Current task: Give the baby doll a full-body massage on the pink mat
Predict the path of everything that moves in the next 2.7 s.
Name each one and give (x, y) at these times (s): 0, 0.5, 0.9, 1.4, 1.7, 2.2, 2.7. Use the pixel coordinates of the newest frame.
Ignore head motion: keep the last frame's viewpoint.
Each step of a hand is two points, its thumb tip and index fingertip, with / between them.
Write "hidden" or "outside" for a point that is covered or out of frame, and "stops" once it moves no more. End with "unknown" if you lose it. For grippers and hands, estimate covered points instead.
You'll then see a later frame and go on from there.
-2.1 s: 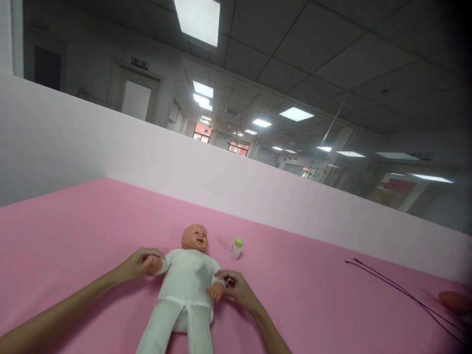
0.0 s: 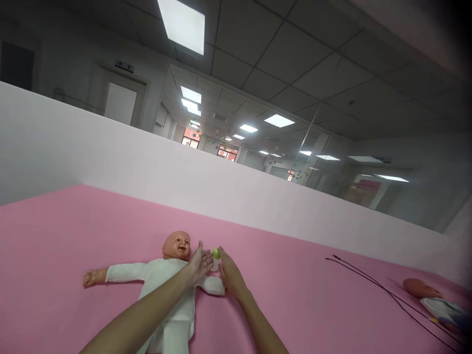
baby doll in white onesie: (168, 287) (168, 287) (168, 287) (163, 298) (162, 297) (162, 298) (159, 301)
left hand: (202, 241)/(211, 251) (197, 253)/(212, 255) (174, 255)/(196, 257) (176, 281)/(172, 262) (159, 291)/(151, 271) (171, 279)/(162, 260) (172, 294)/(167, 271)
right hand: (220, 263)/(218, 248) (195, 260)/(199, 242) (181, 264)/(188, 245) (170, 286)/(176, 264) (177, 289)/(189, 271) (171, 279)/(178, 261) (168, 300)/(175, 275)

